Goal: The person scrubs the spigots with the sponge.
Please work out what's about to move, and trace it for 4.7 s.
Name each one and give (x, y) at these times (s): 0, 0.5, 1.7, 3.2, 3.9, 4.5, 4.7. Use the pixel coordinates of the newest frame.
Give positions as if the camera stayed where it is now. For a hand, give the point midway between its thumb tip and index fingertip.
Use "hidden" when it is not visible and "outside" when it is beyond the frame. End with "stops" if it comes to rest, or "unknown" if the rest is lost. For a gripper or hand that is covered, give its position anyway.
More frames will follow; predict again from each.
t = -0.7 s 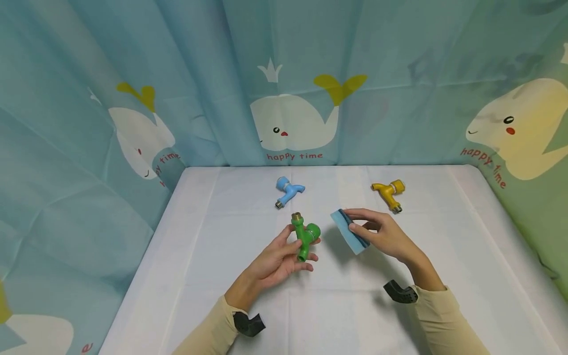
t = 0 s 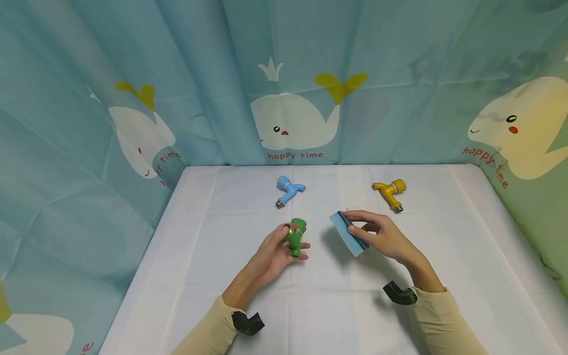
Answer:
blue sponge: (349, 234) (325, 246) (328, 242) (322, 197) (325, 213) (329, 209) (324, 219)
left hand: (292, 228) (304, 232) (307, 235) (301, 236) (302, 247) (295, 240) (295, 239)
right hand: (346, 223) (322, 240) (315, 239) (311, 209) (320, 207) stops

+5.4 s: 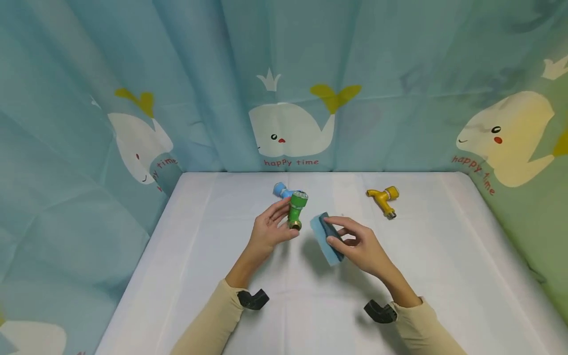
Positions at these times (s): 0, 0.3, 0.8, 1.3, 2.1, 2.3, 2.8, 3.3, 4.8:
green spigot: (296, 209) (326, 197) (350, 199) (341, 192) stops
blue spigot: (282, 191) (282, 191) (282, 191) (282, 191) (291, 195) (296, 187) (297, 204) (306, 223) (309, 221)
blue sponge: (327, 239) (369, 238) (399, 246) (396, 244) (391, 247) (388, 246) (381, 247) (372, 248) (320, 211)
left hand: (296, 214) (326, 198) (351, 199) (335, 188) (288, 201) (291, 194) (286, 201) (301, 222) (307, 217)
right hand: (330, 228) (370, 229) (401, 237) (404, 231) (396, 236) (393, 235) (385, 235) (373, 235) (318, 208)

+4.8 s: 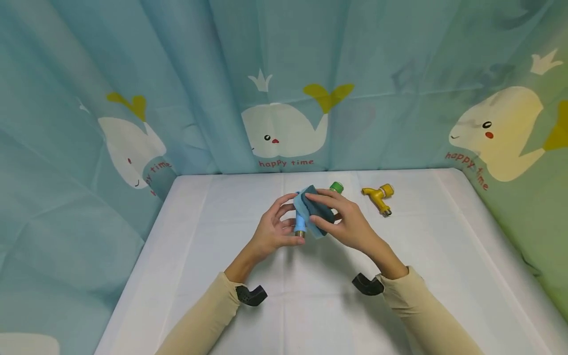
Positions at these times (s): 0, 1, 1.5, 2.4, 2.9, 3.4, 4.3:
blue spigot: (300, 222) (306, 214) (299, 205) (302, 206) (301, 213) (299, 214) (296, 212)
right hand: (312, 208) (322, 206) (313, 196) (319, 198) (317, 198) (313, 203) (313, 211)

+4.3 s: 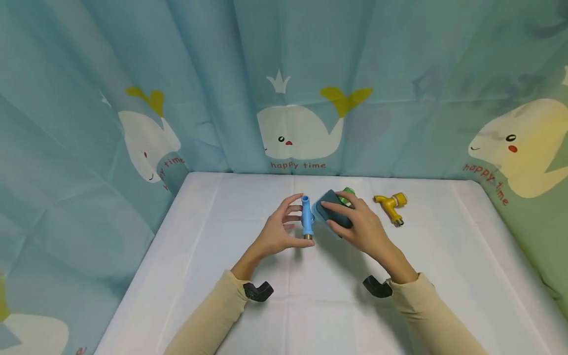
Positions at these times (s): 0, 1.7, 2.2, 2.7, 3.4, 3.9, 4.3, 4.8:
blue sponge: (331, 213) (329, 211) (325, 204) (329, 200) (318, 230) (329, 205) (330, 208) (328, 223)
left hand: (308, 217) (310, 226) (312, 233) (312, 227) (307, 220) (310, 228) (309, 233) (303, 224)
right hand: (324, 215) (324, 212) (319, 204) (326, 198) (312, 221) (328, 198) (328, 203) (324, 213)

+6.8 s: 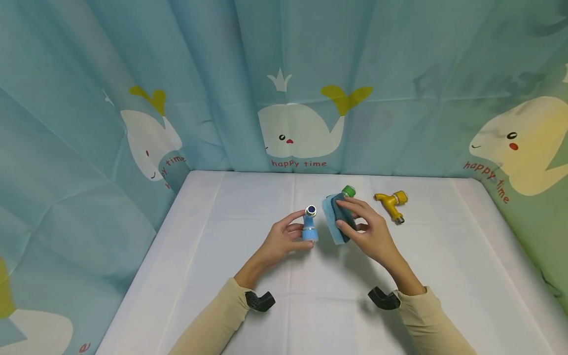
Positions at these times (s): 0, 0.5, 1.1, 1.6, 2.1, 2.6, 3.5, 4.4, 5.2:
blue spigot: (310, 224) (308, 225) (308, 233) (308, 237) (306, 222) (307, 224) (304, 220) (302, 206) (299, 200)
blue sponge: (338, 218) (339, 219) (330, 214) (334, 219) (337, 218) (328, 231) (326, 238) (321, 228) (322, 209)
left hand: (310, 229) (309, 230) (312, 234) (314, 241) (307, 224) (306, 225) (303, 219) (299, 204) (293, 199)
right hand: (338, 215) (341, 215) (327, 214) (329, 216) (334, 212) (323, 226) (321, 225) (321, 216) (321, 203)

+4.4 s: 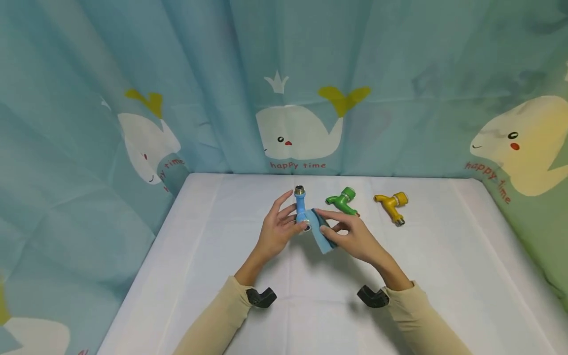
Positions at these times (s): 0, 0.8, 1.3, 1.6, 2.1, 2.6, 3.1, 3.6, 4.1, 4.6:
blue spigot: (301, 208) (298, 203) (298, 203) (293, 206) (296, 211) (297, 220) (299, 225) (298, 225) (294, 220) (292, 219)
blue sponge: (320, 231) (321, 212) (323, 221) (323, 216) (323, 220) (336, 214) (330, 223) (331, 219) (325, 217) (315, 214)
left hand: (297, 206) (292, 201) (291, 201) (289, 202) (292, 208) (288, 212) (292, 217) (290, 217) (285, 212) (292, 211)
right hand: (320, 219) (320, 206) (317, 214) (321, 211) (320, 216) (335, 208) (330, 214) (329, 212) (325, 209) (308, 216)

